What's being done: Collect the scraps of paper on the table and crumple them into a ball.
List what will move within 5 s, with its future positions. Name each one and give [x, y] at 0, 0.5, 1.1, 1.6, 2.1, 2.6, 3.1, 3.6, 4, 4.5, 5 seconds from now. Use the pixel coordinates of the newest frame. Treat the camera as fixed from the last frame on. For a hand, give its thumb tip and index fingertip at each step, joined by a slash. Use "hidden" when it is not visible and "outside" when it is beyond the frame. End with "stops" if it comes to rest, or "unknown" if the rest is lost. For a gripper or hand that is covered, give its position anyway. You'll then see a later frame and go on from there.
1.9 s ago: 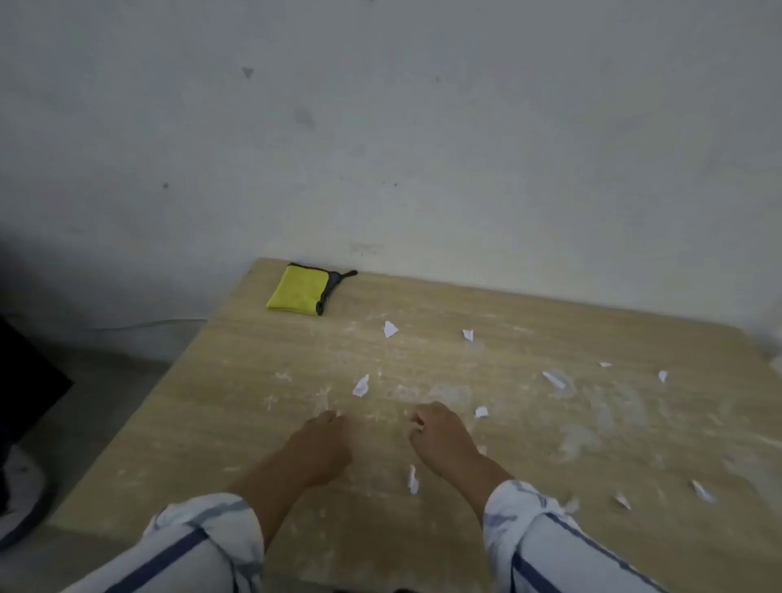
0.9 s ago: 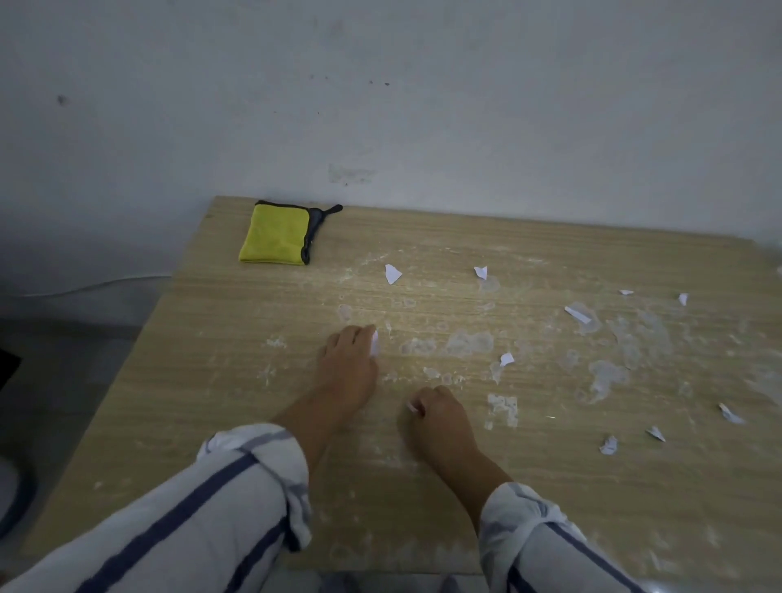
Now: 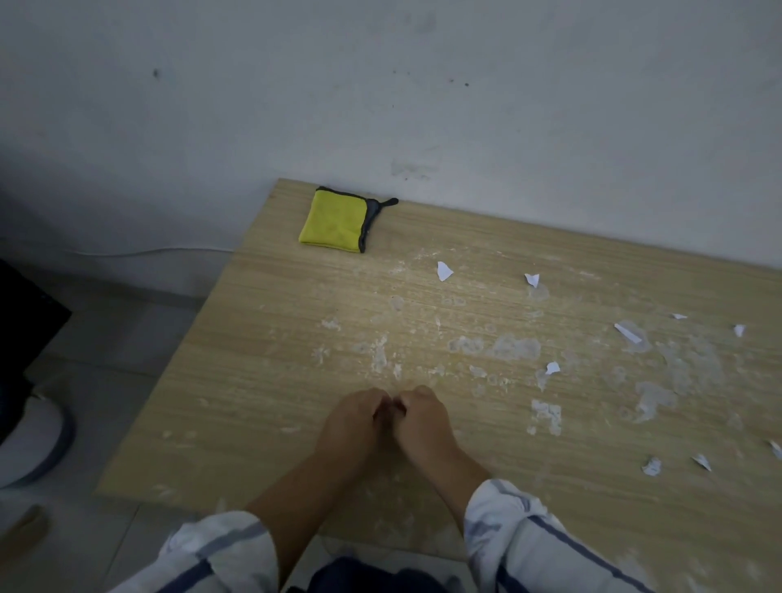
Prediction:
white paper scrap: [444, 270] [444, 270] [444, 270] [445, 291] [448, 313] [443, 355] [432, 362] hidden hidden hidden hidden
white paper scrap: [552, 368] [552, 368] [545, 370] [539, 371] [530, 379] [536, 376] [473, 369] hidden hidden hidden hidden
crumpled wad of white paper scraps: hidden hidden hidden hidden hidden hidden hidden [383, 409] [384, 409] [390, 408] [407, 425]
left hand: [383, 405]/[391, 406] [405, 377]/[412, 357] [456, 330]/[447, 325] [445, 277]/[445, 276] [447, 307]/[448, 314] [444, 347]/[446, 350] [433, 353]/[436, 354] [379, 394]/[376, 385] [381, 405]/[385, 379] [393, 402]/[392, 404] [408, 382]/[413, 365]
right hand: [395, 395]/[389, 405] [431, 390]/[429, 384] [547, 367]/[532, 369] [550, 362]/[536, 361] [539, 376]/[534, 377] [536, 376]/[543, 376] [477, 378]/[471, 387] [386, 416]/[389, 409] [390, 414]/[385, 408] [389, 412]/[388, 408] [434, 399]/[430, 384]

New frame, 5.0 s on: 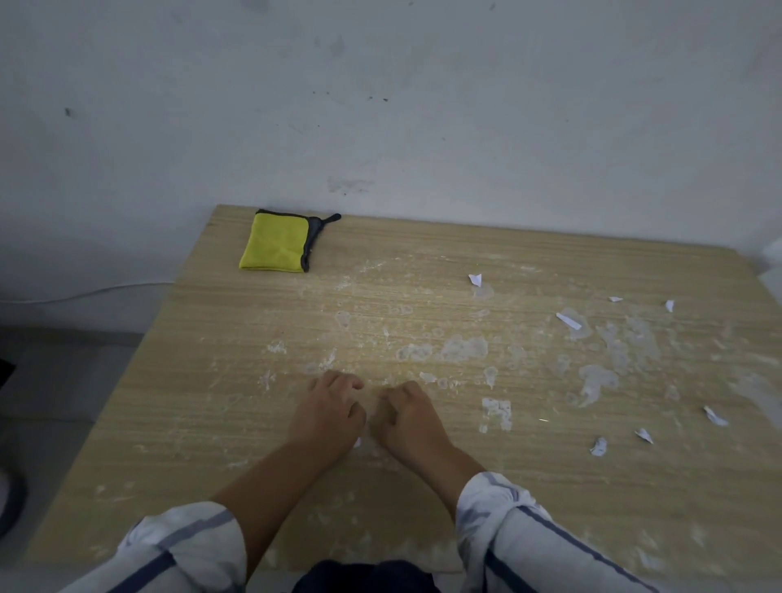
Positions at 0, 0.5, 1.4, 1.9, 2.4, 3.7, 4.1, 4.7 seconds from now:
white paper scrap: [475, 280] [475, 280] [475, 280] [450, 301] [419, 327] hidden hidden hidden
long white paper scrap: [569, 322] [569, 322] [581, 313] [549, 323] [433, 353] [360, 426] stops
crumpled wad of white paper scraps: [358, 441] hidden hidden hidden hidden [345, 442] stops
left hand: [354, 398]/[360, 380] [443, 354]/[431, 326] [478, 311]/[458, 301] [479, 301]/[481, 286] [425, 327]/[425, 323] [331, 423]/[336, 392] [424, 432]/[426, 393] [502, 434]/[471, 396]
right hand: [381, 411]/[380, 397] [465, 362]/[459, 358] [566, 322]/[567, 306] [559, 324]/[555, 326] [440, 341]/[430, 338] [365, 416]/[361, 401] [441, 427]/[441, 410] [589, 450]/[569, 433]

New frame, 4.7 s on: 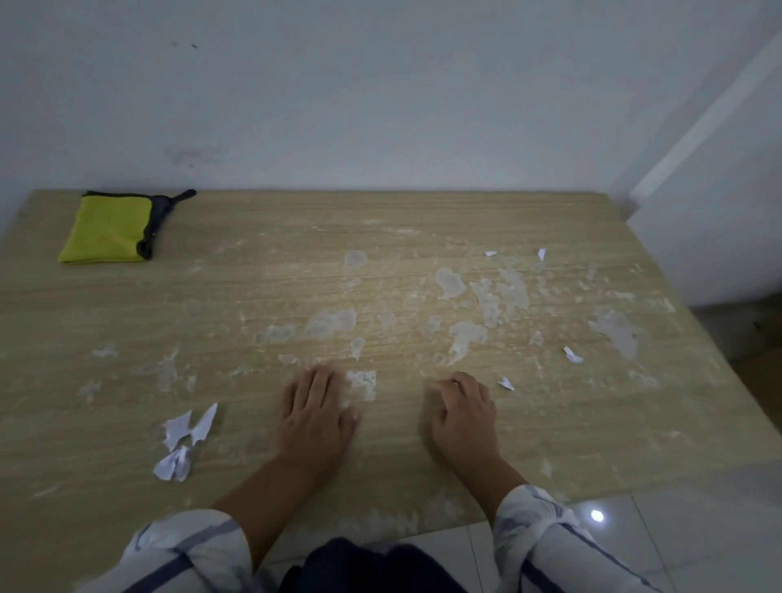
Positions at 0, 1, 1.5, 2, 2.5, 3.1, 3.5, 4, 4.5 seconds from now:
white paper scrap: [506, 384] [378, 388] [305, 391] hidden hidden hidden hidden hidden hidden
crumpled wad of white paper scraps: [181, 445] [181, 445] [181, 445] [183, 441] [184, 433] [192, 422] [190, 422] [195, 430] [195, 430]
left hand: [355, 406]/[336, 371] [392, 391]/[366, 360] [294, 400]/[301, 392] [180, 455]/[171, 406] [174, 433]/[184, 412] [169, 417]/[179, 423] [168, 431]/[174, 389] [271, 411]/[281, 372] [400, 380]/[378, 348]
right hand: [443, 408]/[434, 393] [472, 399]/[464, 402] [306, 394]/[296, 395] [205, 418]/[202, 426] [183, 432]/[180, 420] [195, 421]/[199, 428] [173, 425]/[205, 412] [302, 399]/[316, 374] [420, 371]/[427, 350]

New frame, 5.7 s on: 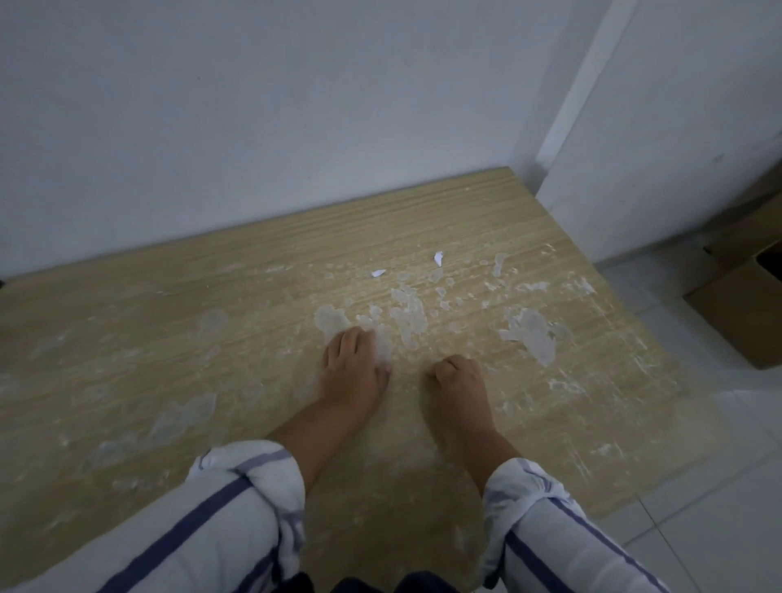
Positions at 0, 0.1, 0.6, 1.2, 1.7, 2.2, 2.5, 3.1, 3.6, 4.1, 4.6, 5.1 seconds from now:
left hand: [386, 360]/[371, 332] [384, 328]/[372, 295] [369, 282]/[382, 275] [355, 303]/[363, 305] [212, 413]/[224, 414] outside outside outside outside outside outside outside
right hand: [438, 379]/[433, 378] [432, 371]/[427, 371] [440, 277]/[430, 267] [387, 296]/[383, 300] [223, 410]/[220, 415] outside outside outside outside outside outside outside/[9, 579]

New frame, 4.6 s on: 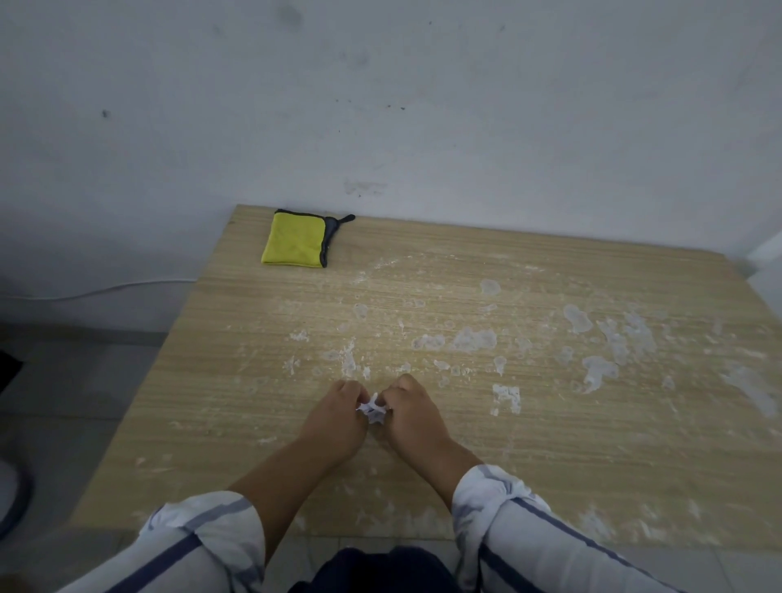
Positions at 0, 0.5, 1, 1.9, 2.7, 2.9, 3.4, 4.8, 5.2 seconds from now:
left hand: [359, 407]/[366, 395] [357, 379]/[352, 360] [371, 359]/[358, 331] [389, 352]/[371, 323] [390, 353]/[372, 323] [390, 353]/[372, 324] [389, 353]/[371, 324] [379, 409]/[369, 384] [378, 407]/[373, 384]
right hand: [372, 409]/[381, 409] [395, 389]/[392, 386] [433, 395]/[430, 400] [427, 359]/[420, 347] [407, 379]/[416, 349] [411, 369]/[418, 350] [418, 357]/[415, 361] [380, 400]/[380, 400] [379, 400]/[378, 389]

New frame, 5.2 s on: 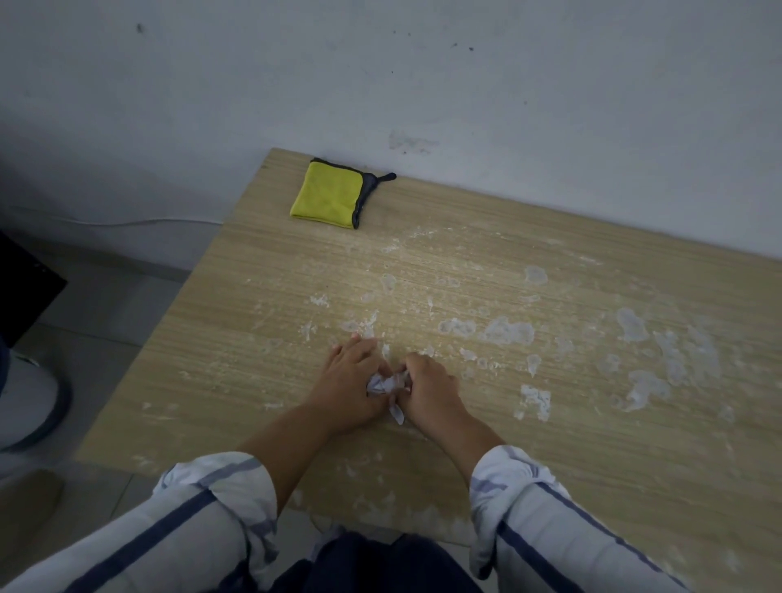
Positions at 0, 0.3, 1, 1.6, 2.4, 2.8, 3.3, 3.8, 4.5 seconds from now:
crumpled wad of white paper scraps: [387, 388] [388, 386] [396, 397] [398, 396] [405, 394] stops
left hand: [392, 389]/[390, 364] [394, 393]/[389, 363] [396, 377]/[387, 363] [393, 370]/[387, 364] [406, 363]/[407, 354] [480, 402]/[491, 368] [543, 415]/[526, 371] [568, 416]/[549, 375] [590, 415]/[573, 412]
right hand: [395, 382]/[395, 370] [395, 384]/[397, 354] [400, 384]/[403, 362] [407, 382]/[406, 372] [421, 390]/[431, 372] [496, 408]/[488, 403] [558, 422]/[553, 413] [591, 430]/[596, 418] [598, 419]/[593, 420]

